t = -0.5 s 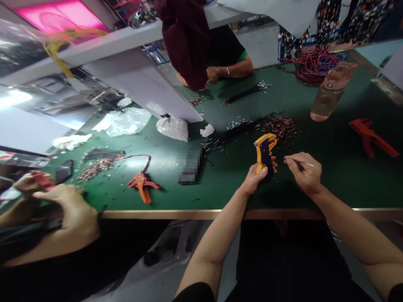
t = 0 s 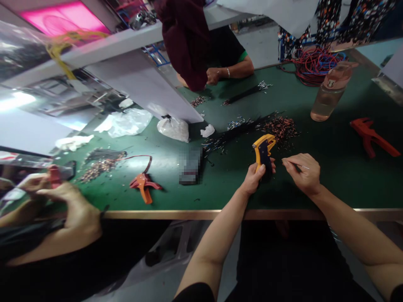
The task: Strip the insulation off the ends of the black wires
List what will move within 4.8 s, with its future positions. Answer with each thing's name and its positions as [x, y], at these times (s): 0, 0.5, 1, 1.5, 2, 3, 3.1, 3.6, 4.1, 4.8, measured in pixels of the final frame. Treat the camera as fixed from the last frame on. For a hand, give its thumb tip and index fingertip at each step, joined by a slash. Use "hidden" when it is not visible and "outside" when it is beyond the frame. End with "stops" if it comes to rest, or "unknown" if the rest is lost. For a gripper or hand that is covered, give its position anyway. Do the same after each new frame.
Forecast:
yellow and navy wire stripper: [264, 155] [262, 155] [262, 156] [262, 156] [258, 154] [270, 163] [271, 163] [267, 158] [254, 153] [257, 153]
short black wire: [292, 164] [290, 164] [291, 163] [290, 164] [307, 151] [300, 147] [300, 147] [298, 147] [301, 148] [292, 156]
left hand: [264, 166]/[274, 161] [272, 168]/[271, 165] [273, 170]/[272, 165] [274, 167]/[268, 170] [267, 173]/[272, 163] [276, 181]/[279, 176] [276, 182]/[278, 177] [277, 173]/[271, 177] [266, 170]/[268, 161] [266, 171]/[273, 158]
right hand: [284, 161]/[281, 165] [283, 161]/[280, 165] [282, 161]/[280, 166] [281, 162]/[279, 166] [300, 148]/[292, 155] [300, 141]/[297, 151] [299, 141]/[297, 151] [297, 142]/[294, 151] [296, 146]/[292, 151] [284, 157]/[280, 162]

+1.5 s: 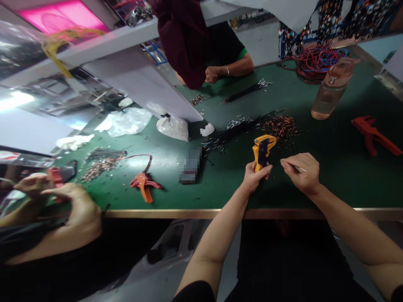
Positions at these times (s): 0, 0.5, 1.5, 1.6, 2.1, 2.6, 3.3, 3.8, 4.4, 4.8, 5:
yellow and navy wire stripper: [262, 155] [258, 153] [270, 162] [271, 163] [267, 158] [254, 152] [257, 152] [254, 153] [265, 162] [266, 162] [268, 163]
short black wire: [290, 164] [308, 150] [300, 146] [300, 146] [298, 146] [301, 147] [292, 155] [284, 165] [279, 176] [276, 176] [280, 168]
left hand: [274, 167]/[268, 169] [267, 172]/[272, 162] [275, 181]/[279, 175] [276, 181]/[278, 177] [277, 172]/[271, 177] [265, 169]/[268, 160] [266, 170]/[273, 157] [263, 172]/[271, 160] [272, 179]/[276, 172] [274, 178]/[276, 171] [276, 180]/[277, 172]
right hand: [281, 161]/[279, 165] [300, 147]/[292, 154] [300, 140]/[297, 150] [299, 140]/[297, 150] [297, 141]/[294, 150] [296, 145]/[292, 150] [284, 156]/[280, 161] [280, 159]/[273, 155] [274, 159]/[274, 161] [273, 160]/[274, 162] [278, 154]/[278, 157]

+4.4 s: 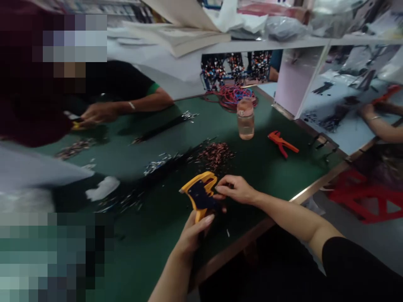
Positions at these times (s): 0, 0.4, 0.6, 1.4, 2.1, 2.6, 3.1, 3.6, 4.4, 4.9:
yellow and navy wire stripper: [201, 199] [203, 198] [206, 198] [177, 195] [187, 192] [184, 194] [189, 191] [194, 192] [194, 193] [186, 193]
short black wire: [223, 206] [221, 207] [223, 196] [211, 204] [217, 194] [220, 193] [228, 179] [227, 185] [227, 185] [229, 176]
left hand: [212, 215]/[220, 203] [215, 213]/[219, 202] [217, 214]/[220, 203] [193, 205]/[198, 189] [201, 204]/[206, 189] [200, 206]/[207, 189] [206, 207]/[211, 188] [207, 208]/[214, 193] [210, 204]/[211, 200] [202, 202]/[205, 201]
right hand: [211, 191]/[214, 192] [212, 192]/[215, 193] [216, 183]/[219, 186] [211, 208]/[203, 201] [213, 199]/[209, 196] [215, 194]/[211, 195] [222, 181]/[220, 183] [220, 187]/[216, 190] [220, 186]/[217, 191] [224, 178]/[223, 182]

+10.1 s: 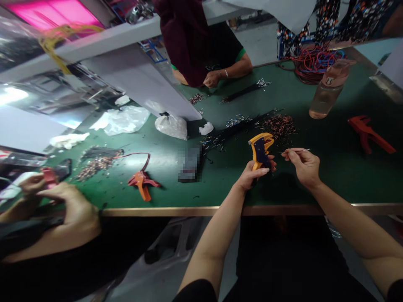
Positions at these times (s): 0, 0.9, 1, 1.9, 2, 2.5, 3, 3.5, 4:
yellow and navy wire stripper: [261, 153] [262, 154] [262, 154] [261, 155] [261, 155] [256, 151] [264, 156] [267, 160] [268, 161]
short black wire: [293, 151] [282, 163] [282, 164] [281, 165] [281, 165] [296, 152] [298, 144] [292, 146] [292, 147]
left hand: [268, 171]/[273, 158] [271, 170]/[273, 162] [271, 170]/[273, 162] [272, 168]/[269, 168] [272, 167]/[268, 168] [266, 164]/[268, 162] [268, 175]/[276, 168] [272, 177]/[276, 172] [277, 177]/[274, 178]
right hand: [287, 150]/[284, 154] [277, 163]/[271, 164] [276, 164]/[271, 164] [275, 165]/[269, 166] [275, 164]/[269, 165] [289, 151]/[284, 154] [296, 142]/[292, 145] [292, 143]/[289, 148] [292, 143]/[290, 147]

